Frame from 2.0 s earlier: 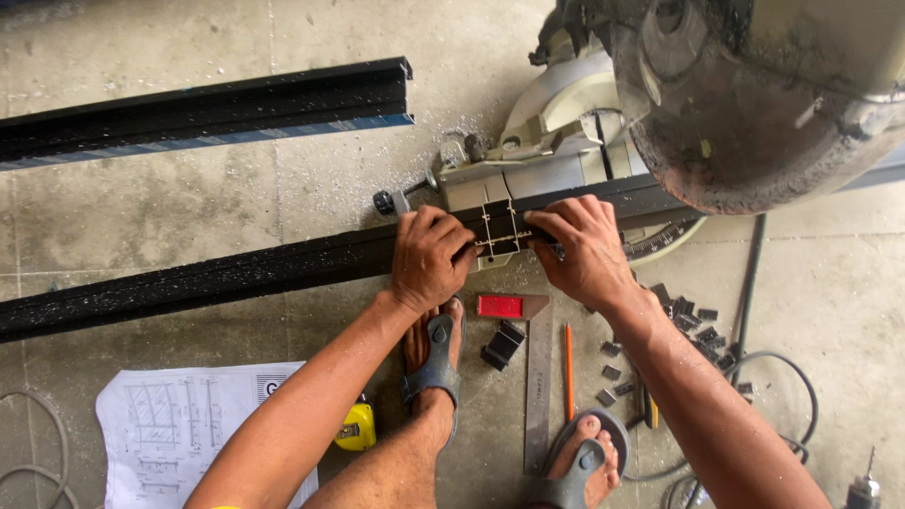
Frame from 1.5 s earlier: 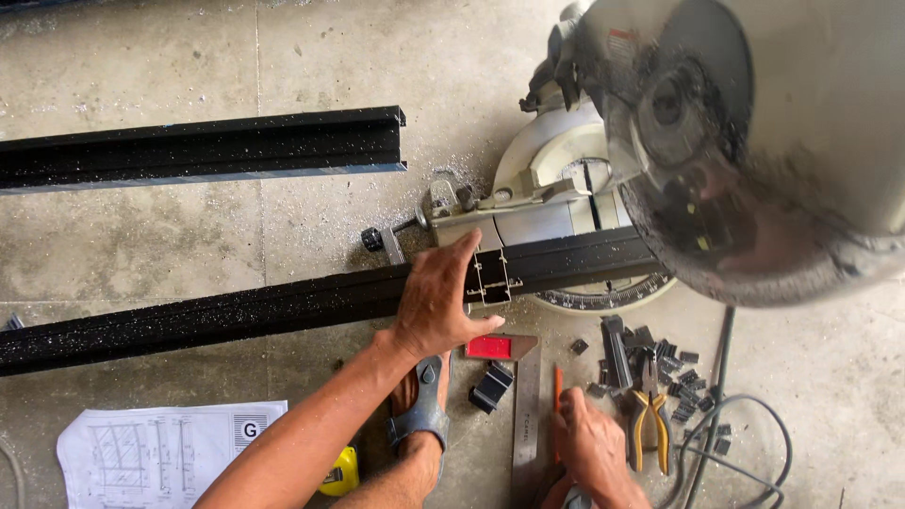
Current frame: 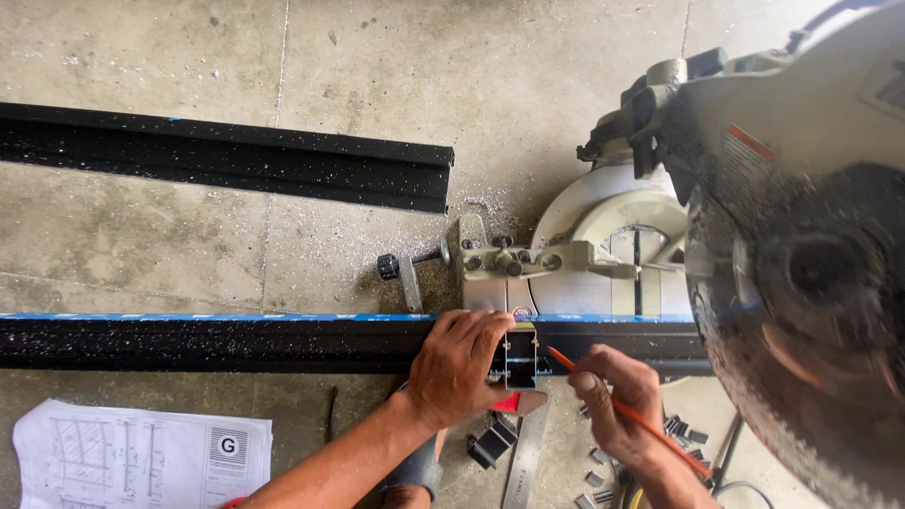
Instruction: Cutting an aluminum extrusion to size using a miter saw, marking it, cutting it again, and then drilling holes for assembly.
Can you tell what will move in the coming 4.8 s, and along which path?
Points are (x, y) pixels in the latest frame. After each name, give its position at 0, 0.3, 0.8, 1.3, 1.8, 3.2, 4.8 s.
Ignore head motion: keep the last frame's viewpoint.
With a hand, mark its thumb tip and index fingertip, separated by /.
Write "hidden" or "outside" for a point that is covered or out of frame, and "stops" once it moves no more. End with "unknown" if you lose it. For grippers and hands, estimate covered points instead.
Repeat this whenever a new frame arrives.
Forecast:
short hollow aluminum profile offcut: (520, 356) (522, 360) (523, 367) (522, 361) (519, 356) (526, 327) (507, 459)
orange pencil: (628, 411) (593, 389) (584, 380) (592, 390) (595, 397) (503, 429) (541, 471)
left hand: (538, 392)/(511, 322) (542, 381)/(510, 316) (526, 362)/(512, 317) (537, 371)/(513, 314) (536, 383)/(513, 320) (494, 358)/(508, 322) (492, 486)/(530, 451)
right hand: (581, 377)/(575, 385) (565, 359)/(559, 360) (565, 354)/(559, 358) (559, 353)/(555, 357) (561, 363)/(559, 366) (489, 384)/(495, 376) unknown

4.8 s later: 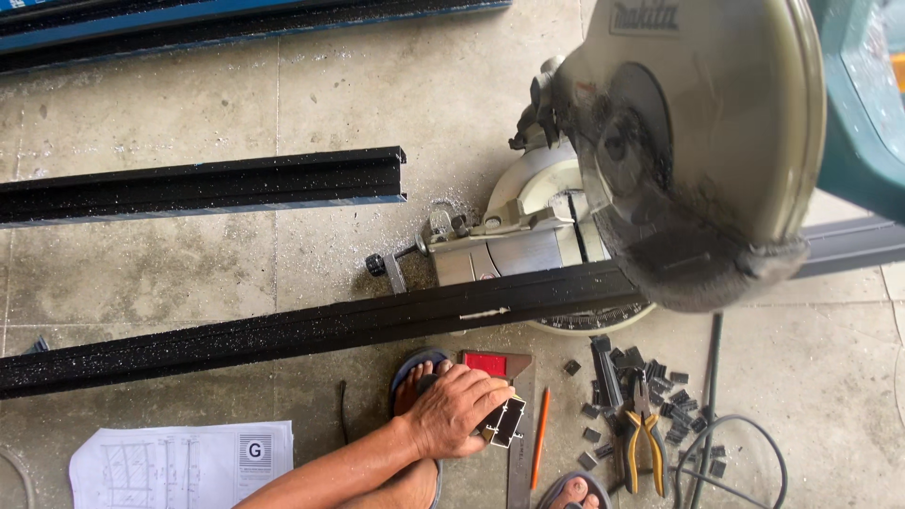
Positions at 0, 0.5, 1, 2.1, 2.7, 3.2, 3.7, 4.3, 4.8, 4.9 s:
long black aluminum extrusion: (403, 315) (403, 315) (403, 301) (469, 263) (469, 266) (466, 268) (457, 267) stops
short hollow aluminum profile offcut: (502, 418) (515, 389) stops
Makita miter saw with teal handle: (672, 156) (672, 156) (672, 156) (683, 167) (676, 216) (671, 224) stops
left hand: (484, 431)/(509, 389) (457, 372)/(451, 343) (348, 355)/(328, 292) (456, 310)/(425, 256) stops

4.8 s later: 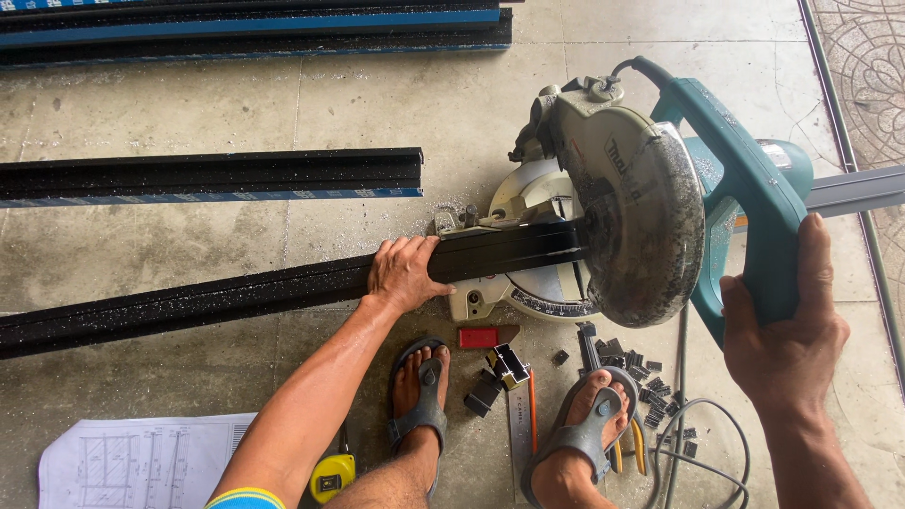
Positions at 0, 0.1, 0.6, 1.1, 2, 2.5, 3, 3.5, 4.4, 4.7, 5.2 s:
left hand: (454, 292)/(435, 244) (454, 292)/(436, 243) (455, 294)/(433, 234) (458, 294)/(436, 214) (468, 291)/(443, 205) (472, 291)/(447, 205) (476, 290)/(450, 204) (478, 289)/(453, 203) (473, 292)/(446, 204) (463, 294)/(437, 205) (435, 300)/(404, 246)
right hand: (733, 283)/(820, 220) (732, 283)/(819, 221) (733, 285)/(819, 221) (734, 285)/(818, 221) (733, 287)/(813, 223) (733, 287)/(813, 224) (733, 286)/(815, 222) (733, 286)/(816, 222) (735, 287)/(815, 222) (735, 287)/(817, 221) (754, 265)/(839, 177)

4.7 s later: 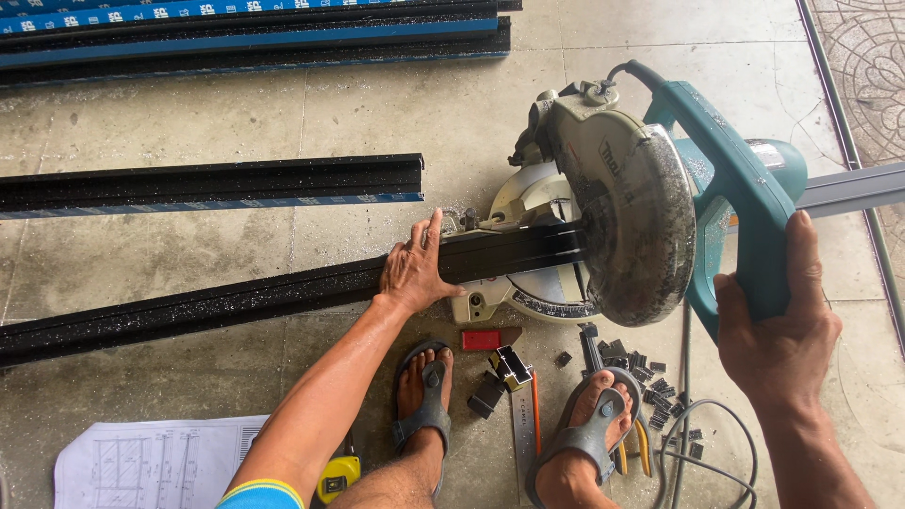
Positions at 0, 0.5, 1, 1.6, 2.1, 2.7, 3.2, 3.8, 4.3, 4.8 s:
left hand: (464, 296)/(437, 209) (437, 302)/(406, 250) stops
right hand: (728, 283)/(806, 216) (745, 260)/(825, 172) (737, 266)/(820, 185) (732, 275)/(815, 206) (729, 278)/(811, 212) (727, 280)/(809, 215) stops

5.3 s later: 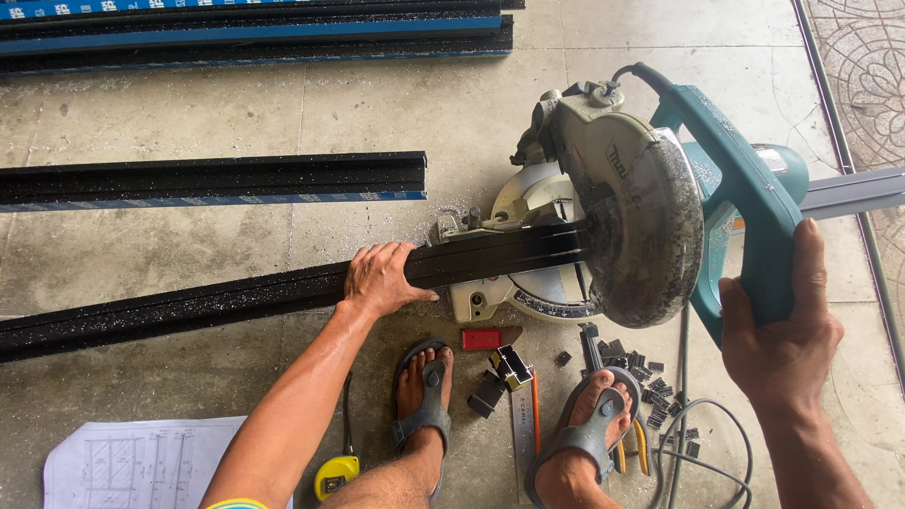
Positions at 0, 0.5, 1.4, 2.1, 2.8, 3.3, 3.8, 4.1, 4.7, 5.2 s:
left hand: (440, 300)/(411, 250) (439, 300)/(411, 249) (441, 300)/(412, 249) (442, 299)/(413, 250) (444, 299)/(414, 249) (446, 299)/(415, 249) (448, 298)/(419, 250) (453, 298)/(421, 249) (459, 298)/(428, 248) (460, 298)/(432, 247)

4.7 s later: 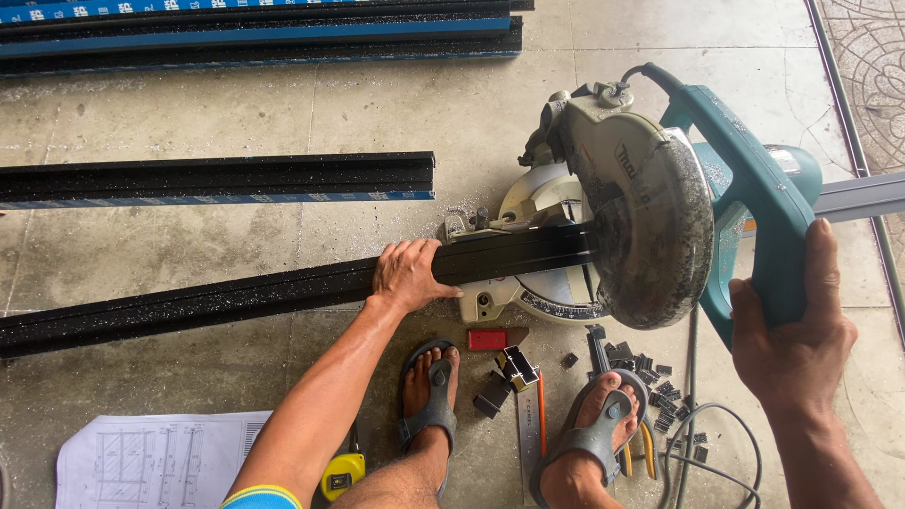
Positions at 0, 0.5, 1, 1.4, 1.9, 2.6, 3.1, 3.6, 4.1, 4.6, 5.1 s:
left hand: (466, 297)/(436, 247) (467, 297)/(439, 247) (468, 296)/(440, 247) (464, 297)/(436, 248) (451, 300)/(422, 249) stops
right hand: (742, 287)/(827, 224) (743, 288)/(828, 224) (742, 287)/(828, 226) (743, 287)/(828, 223) (746, 284)/(830, 217) (747, 281)/(834, 213) (754, 272)/(845, 192) (746, 283)/(835, 215) (744, 286)/(833, 220) stops

